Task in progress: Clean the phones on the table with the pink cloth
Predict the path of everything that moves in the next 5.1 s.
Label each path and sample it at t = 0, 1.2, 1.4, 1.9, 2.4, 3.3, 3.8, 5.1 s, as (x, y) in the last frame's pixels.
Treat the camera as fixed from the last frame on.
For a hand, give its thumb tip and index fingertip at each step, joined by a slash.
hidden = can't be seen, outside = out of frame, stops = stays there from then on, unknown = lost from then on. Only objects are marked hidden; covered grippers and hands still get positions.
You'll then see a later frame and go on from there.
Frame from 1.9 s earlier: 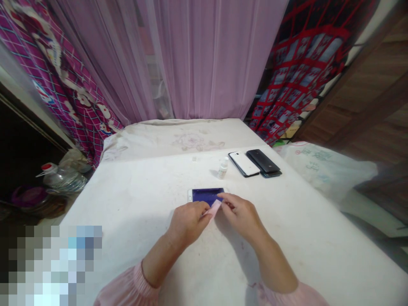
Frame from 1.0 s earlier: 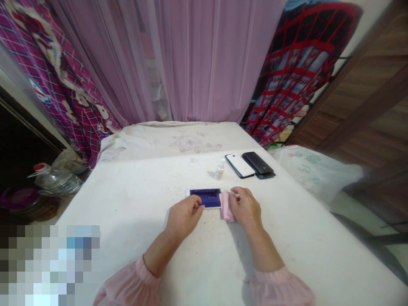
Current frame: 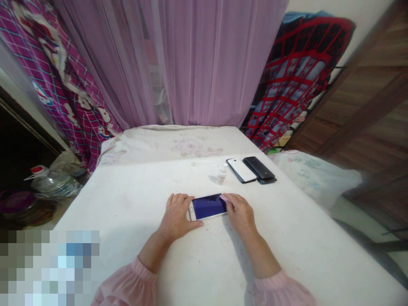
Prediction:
pink cloth: (224, 198) (212, 199) (223, 196) (213, 200) (214, 202) (224, 206) stops
right hand: (229, 200)/(221, 195) (215, 198)/(211, 199) (225, 196)/(220, 197) (217, 200)/(212, 201) (218, 202)/(214, 203) (226, 208)/(221, 208) (227, 208)/(224, 206) (226, 213)/(218, 209)

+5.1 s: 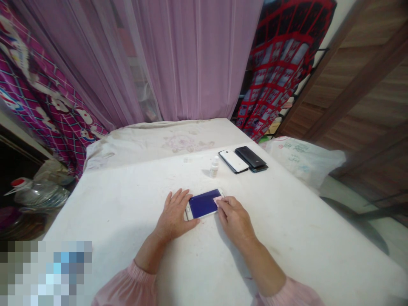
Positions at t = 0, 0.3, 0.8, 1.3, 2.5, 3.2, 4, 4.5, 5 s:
pink cloth: (217, 201) (220, 200) (213, 204) (213, 205) (216, 204) (220, 202) (214, 202) (207, 193) (208, 202)
right hand: (221, 205)/(213, 202) (225, 204)/(218, 200) (221, 210)/(210, 204) (221, 213)/(211, 206) (224, 210)/(214, 205) (226, 207)/(216, 203) (219, 204)/(211, 202) (211, 193)/(204, 192) (215, 203)/(205, 204)

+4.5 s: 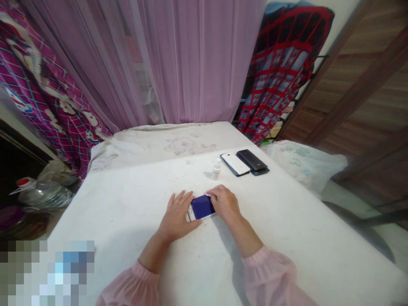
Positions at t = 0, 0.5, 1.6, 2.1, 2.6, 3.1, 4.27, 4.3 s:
pink cloth: (208, 195) (210, 204) (221, 202) (220, 203) (223, 201) (220, 202) stops
left hand: (199, 221)/(196, 198) (199, 221)/(195, 198) (200, 218)/(193, 196) (199, 220)/(187, 198) (199, 221)/(189, 199) (201, 224)/(190, 202) stops
right hand: (213, 195)/(205, 194) (217, 205)/(207, 206) (223, 196)/(219, 194) (227, 197)/(222, 192) (224, 202)/(220, 194) (225, 209)/(217, 202) (224, 214)/(215, 200) (224, 214)/(215, 200)

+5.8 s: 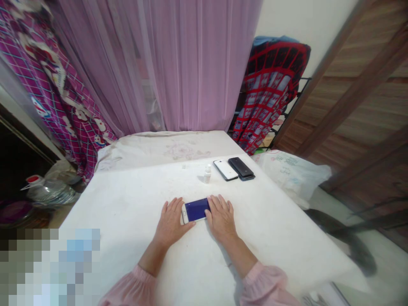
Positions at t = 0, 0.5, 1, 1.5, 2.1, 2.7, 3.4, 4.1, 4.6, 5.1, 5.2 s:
pink cloth: hidden hidden hidden (202, 200) (209, 203) (208, 206) (212, 205) (210, 200) (198, 202) (203, 200) (204, 200)
right hand: (208, 209)/(207, 197) (209, 208)/(208, 197) (208, 209)/(206, 198) (203, 210)/(201, 199) (209, 217)/(207, 203) (209, 222)/(208, 205) (214, 221)/(212, 204) (209, 215)/(208, 200) (199, 214)/(198, 200) (204, 212)/(202, 200) (206, 210)/(203, 199)

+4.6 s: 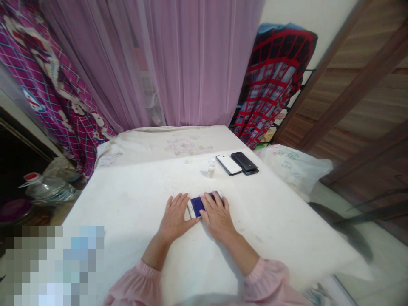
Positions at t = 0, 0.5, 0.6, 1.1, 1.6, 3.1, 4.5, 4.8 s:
pink cloth: (202, 197) (207, 195) (208, 195) (194, 202) (203, 195) (190, 202) (197, 207) (198, 206)
right hand: (203, 209)/(202, 195) (208, 207)/(205, 195) (210, 205)/(206, 194) (196, 208)/(193, 198) (203, 205)/(200, 196) (193, 213)/(189, 202) (203, 218)/(195, 207) (202, 212)/(195, 205)

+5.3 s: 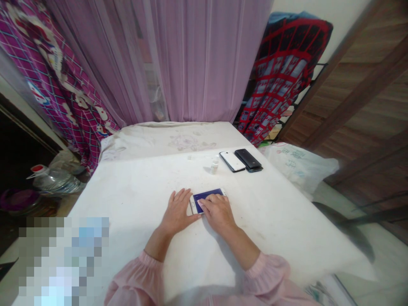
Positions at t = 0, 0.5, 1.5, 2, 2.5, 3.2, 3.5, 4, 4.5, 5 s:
pink cloth: (201, 202) (197, 205) (209, 206) (220, 202) (221, 204) (223, 197) (225, 201) (222, 193) (224, 199) (223, 199)
left hand: (199, 215)/(194, 194) (198, 215)/(194, 194) (196, 215)/(194, 195) (196, 216)/(194, 194) (209, 216)/(202, 192) (209, 213)/(205, 193) (206, 213)/(210, 203) (205, 213)/(210, 208) stops
right hand: (201, 204)/(198, 204) (198, 205)/(195, 206) (210, 207)/(206, 207) (220, 203)/(216, 203) (223, 205)/(218, 204) (225, 197)/(221, 196) (227, 201)/(222, 201) (223, 192)/(219, 192) (226, 199)/(221, 199) (226, 199)/(221, 199)

